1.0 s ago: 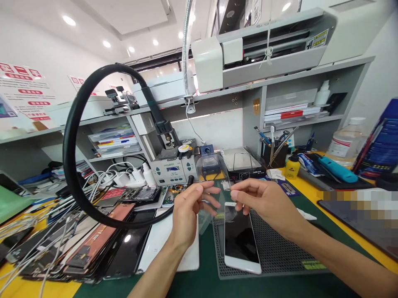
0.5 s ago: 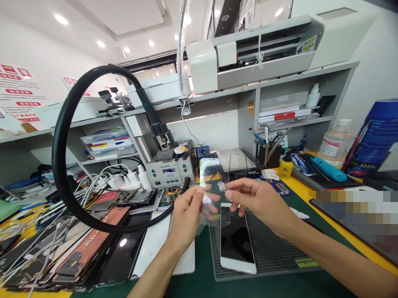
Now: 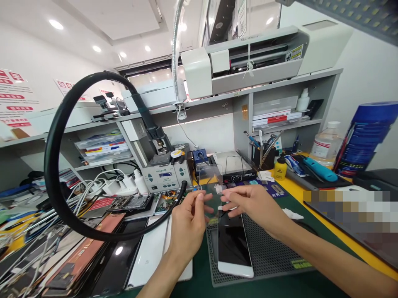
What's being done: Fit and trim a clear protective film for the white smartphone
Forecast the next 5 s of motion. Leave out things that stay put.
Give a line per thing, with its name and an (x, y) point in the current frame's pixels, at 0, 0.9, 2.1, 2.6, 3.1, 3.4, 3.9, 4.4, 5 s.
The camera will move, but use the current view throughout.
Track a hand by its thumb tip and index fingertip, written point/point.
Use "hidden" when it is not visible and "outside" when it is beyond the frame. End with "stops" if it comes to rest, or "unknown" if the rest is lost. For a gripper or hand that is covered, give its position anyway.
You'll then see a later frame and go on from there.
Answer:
clear protective film: (210, 195) (211, 197) (238, 209) (223, 188) (221, 195) (221, 195) (220, 194) (216, 192) (215, 191)
left hand: (204, 195)/(207, 193) (208, 194)/(211, 196) (211, 195)/(209, 194) (201, 191)/(206, 186) (205, 192)/(213, 187) (206, 194)/(214, 187) (205, 194)/(213, 186) (205, 194)/(213, 187) (208, 195)/(214, 189)
right hand: (225, 193)/(219, 195) (219, 200)/(218, 198) (230, 199)/(229, 202) (231, 185)/(234, 189) (227, 188)/(230, 192) (227, 193)/(234, 196) (228, 193)/(235, 197) (227, 192)/(233, 195) (228, 191)/(231, 194)

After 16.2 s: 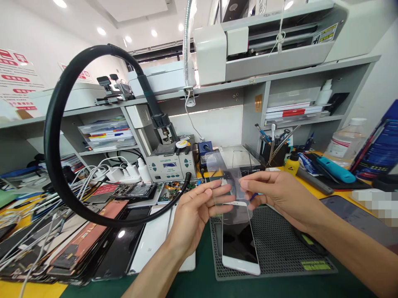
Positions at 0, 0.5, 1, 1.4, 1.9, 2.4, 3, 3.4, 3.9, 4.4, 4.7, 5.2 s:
clear protective film: (229, 187) (234, 184) (223, 176) (203, 175) (198, 187) stops
left hand: (213, 187)/(223, 181) (229, 195)/(236, 207) (230, 195)/(233, 202) (226, 193)/(221, 189) (223, 192)/(225, 196) (221, 191)/(224, 194) (219, 191)/(223, 195) (219, 191)/(222, 195) (226, 195)/(226, 197) (226, 193)/(225, 191) (215, 186)/(218, 183) (223, 193)/(224, 189)
right hand: (239, 184)/(238, 187) (244, 178)/(244, 186) (251, 173)/(244, 179) (234, 194)/(229, 193) (240, 195)/(230, 191) (237, 198)/(229, 194) (236, 197)/(227, 194) (236, 197)/(228, 195) (234, 191)/(230, 192) (236, 187)/(229, 194) (238, 176)/(229, 174) (317, 246)/(321, 250)

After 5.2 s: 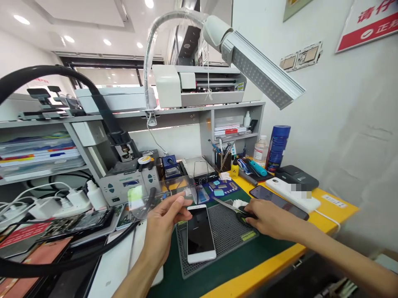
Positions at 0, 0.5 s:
right hand: (249, 220)/(251, 223) (237, 218)/(242, 225)

